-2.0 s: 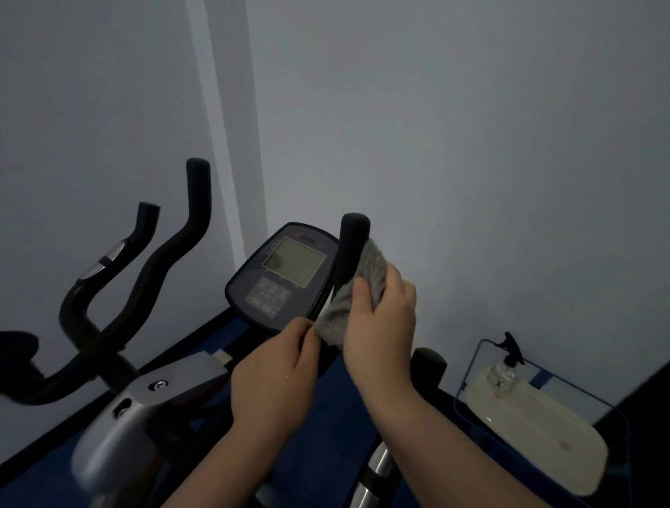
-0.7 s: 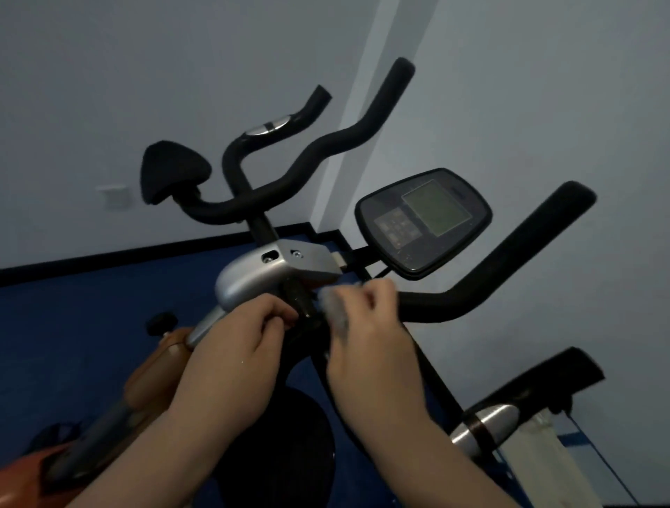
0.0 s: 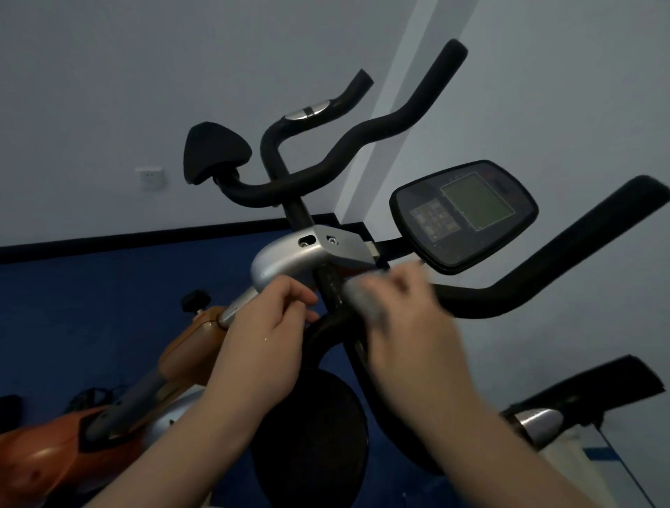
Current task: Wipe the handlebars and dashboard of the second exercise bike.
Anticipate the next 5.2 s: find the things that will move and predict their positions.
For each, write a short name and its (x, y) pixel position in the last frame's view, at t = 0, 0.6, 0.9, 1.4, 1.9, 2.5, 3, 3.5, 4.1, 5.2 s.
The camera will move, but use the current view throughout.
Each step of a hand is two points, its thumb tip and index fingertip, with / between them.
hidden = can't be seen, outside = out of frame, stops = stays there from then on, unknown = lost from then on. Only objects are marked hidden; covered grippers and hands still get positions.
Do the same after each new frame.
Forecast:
gray cleaning rag: (365, 299) (336, 289) (337, 284) (375, 301) (348, 270) (336, 277) (282, 229) (312, 237) (351, 228) (454, 197)
left hand: (297, 297)/(320, 303) (303, 288)/(314, 300) (308, 304)/(317, 315) (308, 305)/(316, 314) (312, 304)/(318, 317) (312, 306)/(317, 314) (239, 239)/(250, 255) (289, 209)/(296, 222) (334, 214)/(339, 203) (376, 221)/(368, 228)
right hand: (366, 316)/(351, 286) (318, 306)/(316, 296) (330, 301)/(329, 297) (344, 266)/(346, 265) (335, 276)/(334, 255) (322, 288)/(313, 280) (268, 273)/(242, 269) (311, 241)/(308, 217) (348, 225)/(339, 224) (434, 188)/(465, 160)

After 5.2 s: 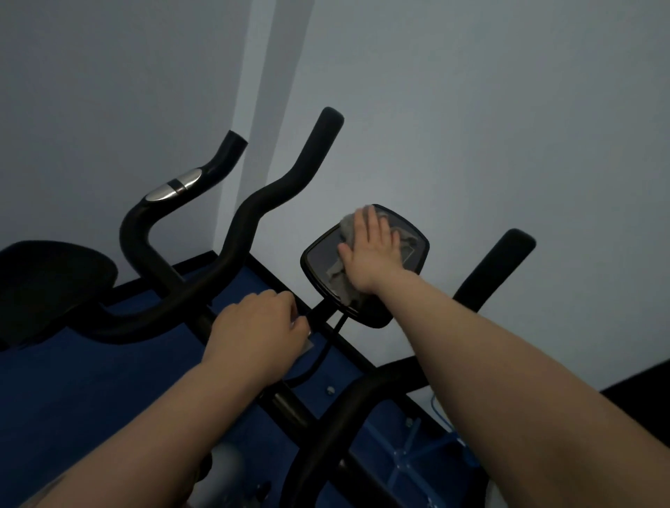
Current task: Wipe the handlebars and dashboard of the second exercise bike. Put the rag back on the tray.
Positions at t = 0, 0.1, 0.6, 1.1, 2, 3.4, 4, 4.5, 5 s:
gray cleaning rag: (361, 246) (336, 277) (381, 248) (355, 295) (337, 292) outside (558, 492) (501, 439) (521, 441)
left hand: (305, 304)/(296, 309) (307, 305)/(296, 310) (303, 302)/(296, 310) (306, 305)/(297, 309) (299, 307)/(296, 310) outside (515, 462)/(519, 472) (486, 439)/(481, 444) (474, 468)/(468, 475)
right hand: (342, 242)/(360, 208) (324, 268)/(337, 226) (367, 230)/(395, 201) (340, 303)/(359, 250) (351, 299)/(347, 277) outside (553, 479)/(550, 477) (497, 441)/(495, 427) (512, 478)/(508, 453)

